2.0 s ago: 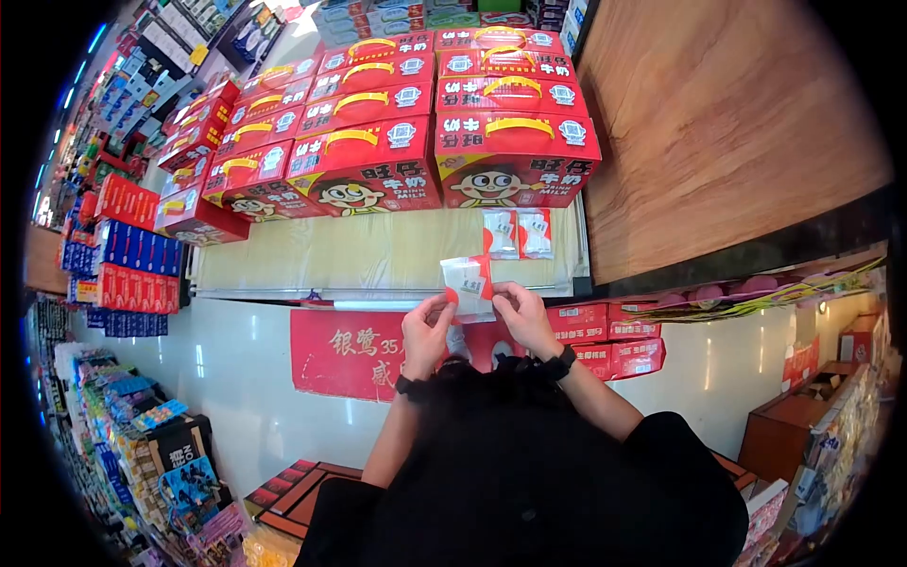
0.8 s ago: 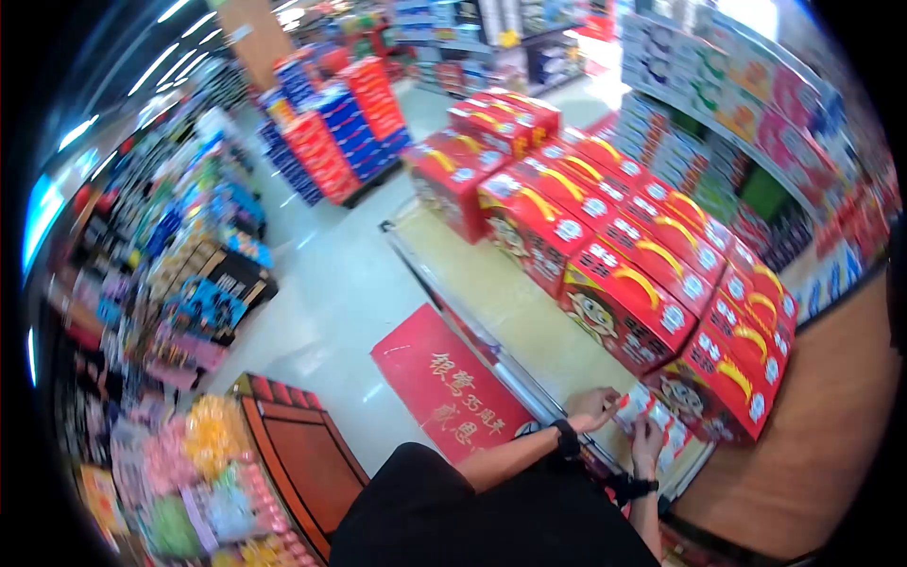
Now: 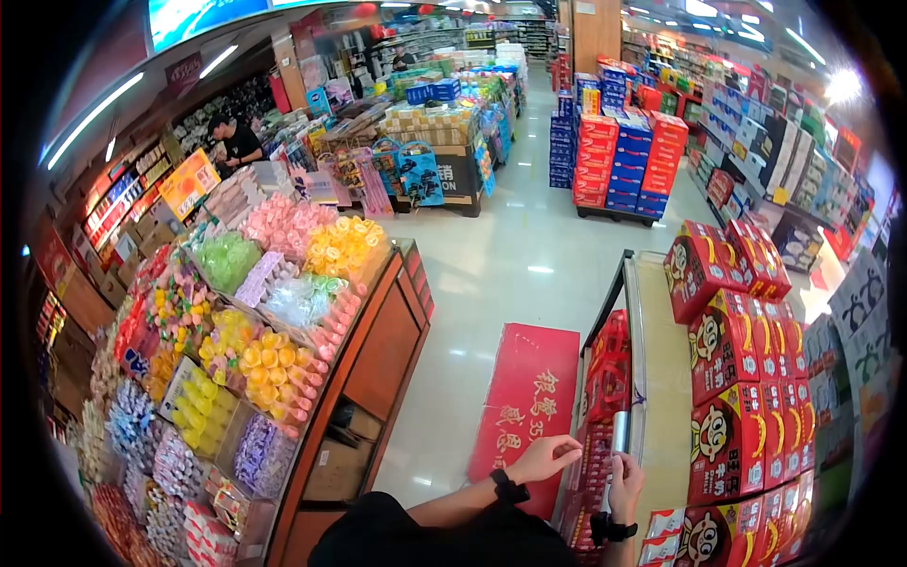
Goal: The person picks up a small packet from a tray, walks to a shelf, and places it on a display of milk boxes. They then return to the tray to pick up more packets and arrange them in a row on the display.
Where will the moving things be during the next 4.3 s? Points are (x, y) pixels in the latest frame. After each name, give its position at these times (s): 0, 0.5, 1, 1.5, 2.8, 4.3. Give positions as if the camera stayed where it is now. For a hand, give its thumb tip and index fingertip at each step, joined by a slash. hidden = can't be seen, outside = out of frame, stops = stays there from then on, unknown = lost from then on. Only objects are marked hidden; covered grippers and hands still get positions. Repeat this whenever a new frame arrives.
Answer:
left hand: (579, 454)/(580, 450) (438, 402)/(444, 402) (340, 408)/(348, 407) (317, 389)/(325, 388) (269, 513)/(273, 511) outside
right hand: (618, 458)/(613, 456) (486, 428)/(486, 428) (383, 397)/(385, 397) (359, 376)/(358, 378) (278, 495)/(282, 496) (208, 545)/(200, 540)

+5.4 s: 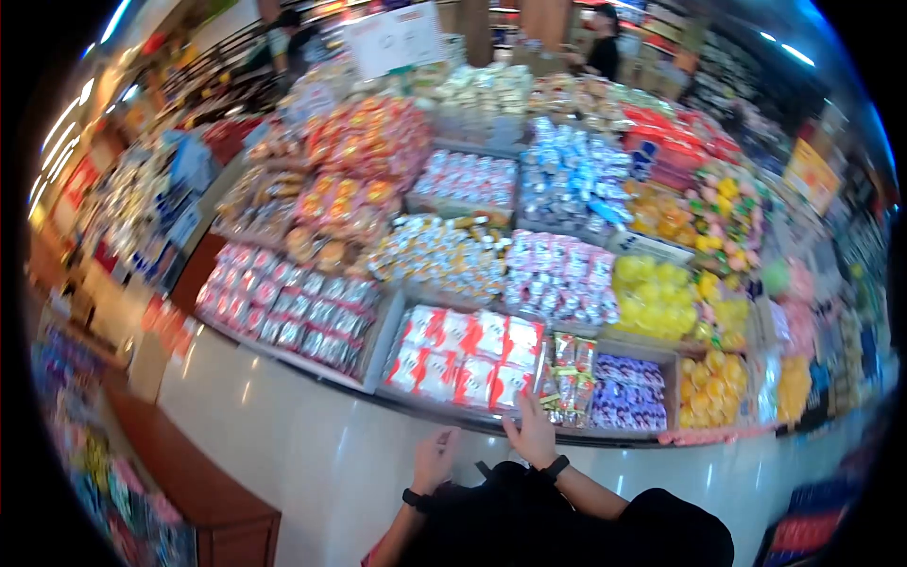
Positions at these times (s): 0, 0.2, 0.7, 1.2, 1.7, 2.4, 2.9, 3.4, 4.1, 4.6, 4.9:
small red and white snack packet: (510, 387) (510, 387) (512, 383) (497, 382) (521, 399) (577, 510) outside outside outside outside outside
left hand: (458, 435)/(458, 432) (473, 409)/(470, 404) (502, 390)/(488, 386) (491, 382)/(486, 384) (510, 408)/(512, 402) (567, 515)/(570, 508) outside outside outside outside outside
right hand: (507, 418)/(519, 395) (500, 419)/(514, 398) (514, 411)/(526, 390) (524, 395)/(524, 382) (526, 419)/(533, 416) (576, 537)/(579, 536) outside outside outside outside outside

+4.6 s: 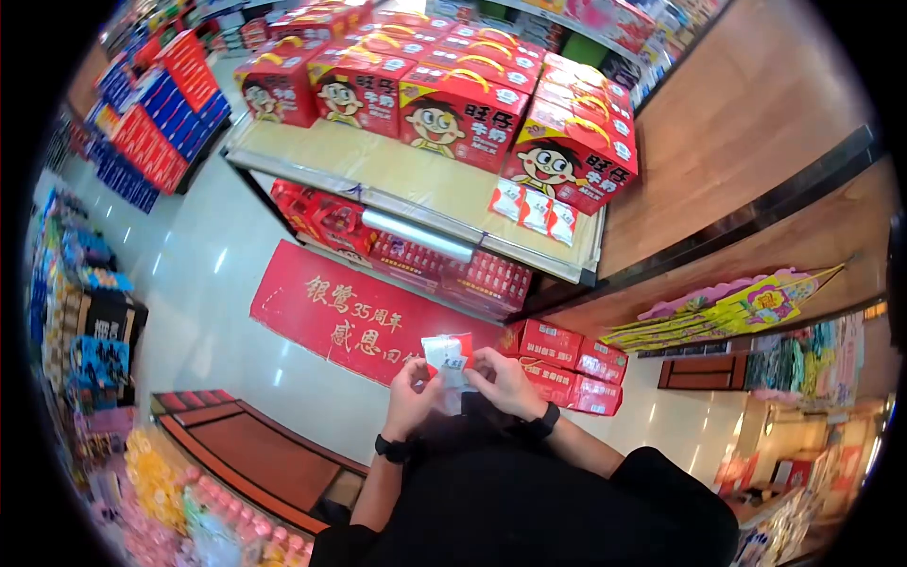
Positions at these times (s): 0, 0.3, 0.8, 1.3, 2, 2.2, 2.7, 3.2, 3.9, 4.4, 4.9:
small red and white snack packet: (448, 360) (465, 291) (476, 192) (479, 193) (481, 188) stops
left hand: (439, 377)/(437, 366) (455, 302)/(449, 287) (467, 192)/(469, 178) (468, 194)/(471, 179) (469, 195)/(471, 174) (468, 197)/(472, 176) (468, 192)/(468, 172) (465, 201)/(467, 187) (576, 540)/(574, 538) (603, 564)/(600, 562) (641, 552)/(630, 551)
right hand: (467, 373)/(471, 362) (487, 297)/(489, 290) (496, 197)/(500, 192) (493, 196)/(497, 195) (490, 196)/(497, 186) (489, 197)/(496, 186) (480, 199)/(487, 190) (514, 386)/(513, 384) (573, 562)/(573, 555) outside outside

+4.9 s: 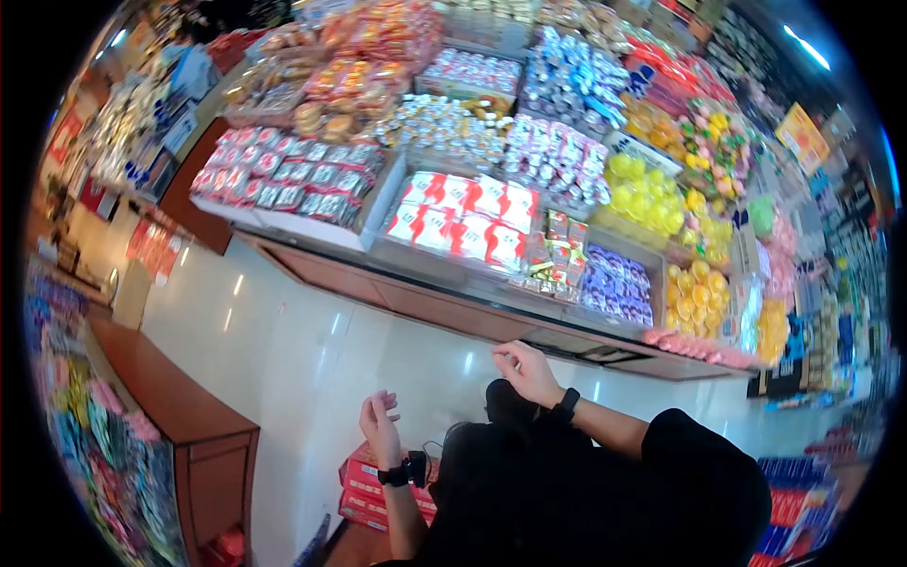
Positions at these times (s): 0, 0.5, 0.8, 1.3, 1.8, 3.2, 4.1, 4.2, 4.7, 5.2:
small red and white snack packet: (517, 207) (517, 207) (517, 207) (509, 198) (433, 238) (310, 544) (535, 565) (559, 556) (618, 528) outside
left hand: (376, 395)/(387, 391) (502, 252)/(499, 251) (518, 211)/(505, 203) (515, 205)/(506, 205) (420, 249)/(415, 251) (322, 547)/(325, 551) (544, 555)/(541, 557) (570, 547)/(566, 551) (621, 519)/(620, 523) outside
right hand: (499, 360)/(495, 351) (535, 255)/(537, 244) (527, 228)/(538, 209) (525, 217)/(527, 202) (435, 245)/(439, 247) (306, 541)/(307, 537) (536, 563)/(522, 564) (563, 555)/(554, 558) (624, 535)/(617, 541) outside

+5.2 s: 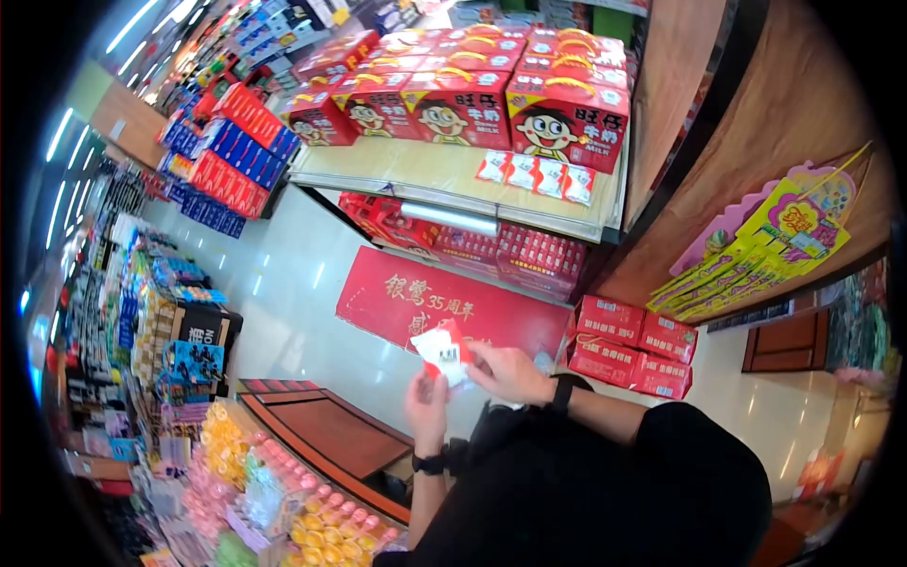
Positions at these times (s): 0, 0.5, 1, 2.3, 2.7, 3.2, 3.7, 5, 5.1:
small red and white snack packet: (444, 352) (474, 269) (466, 177) (465, 167) stops
left hand: (440, 378)/(435, 369) (464, 278)/(462, 271) (444, 176)/(444, 170) (478, 185)/(479, 185) (538, 339)/(539, 340) (547, 507)/(546, 502) (610, 554)/(611, 556) outside outside
right hand: (470, 372)/(468, 351) (492, 275)/(496, 262) (463, 175)/(474, 174) (482, 195)/(491, 199) (513, 357)/(525, 352) (528, 518)/(537, 511) outside/(569, 566) outside outside

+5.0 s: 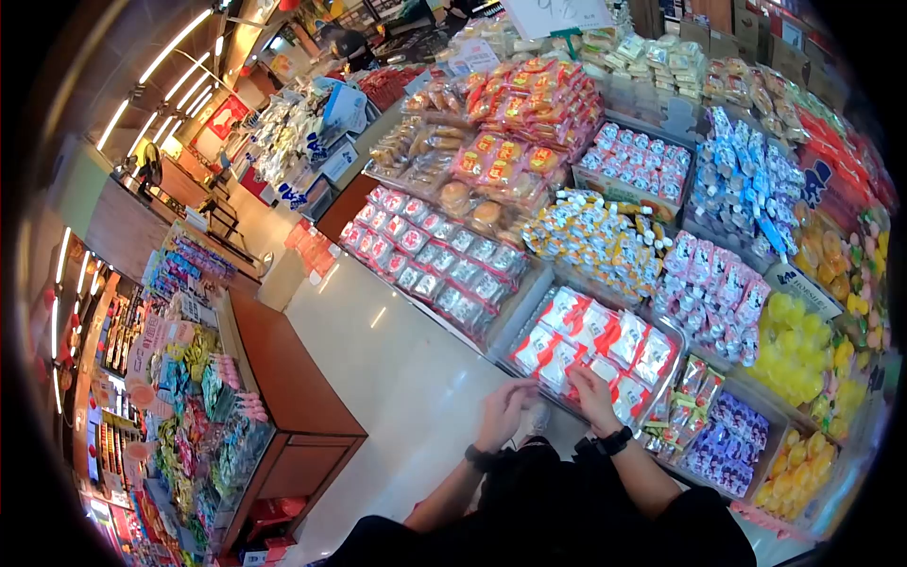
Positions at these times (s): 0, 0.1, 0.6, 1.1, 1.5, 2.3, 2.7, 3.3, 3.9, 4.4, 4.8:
small red and white snack packet: (561, 364) (561, 364) (561, 360) (560, 358) (563, 360) outside outside outside outside hidden hidden
left hand: (524, 389)/(532, 384) (532, 366)/(538, 361) (551, 347)/(551, 340) (546, 349)/(549, 339) (546, 349)/(552, 338) outside outside outside unknown
right hand: (574, 375)/(570, 368) (573, 374)/(571, 367) (558, 364)/(560, 361) (549, 359)/(554, 357) (571, 373)/(573, 370) outside outside outside unknown

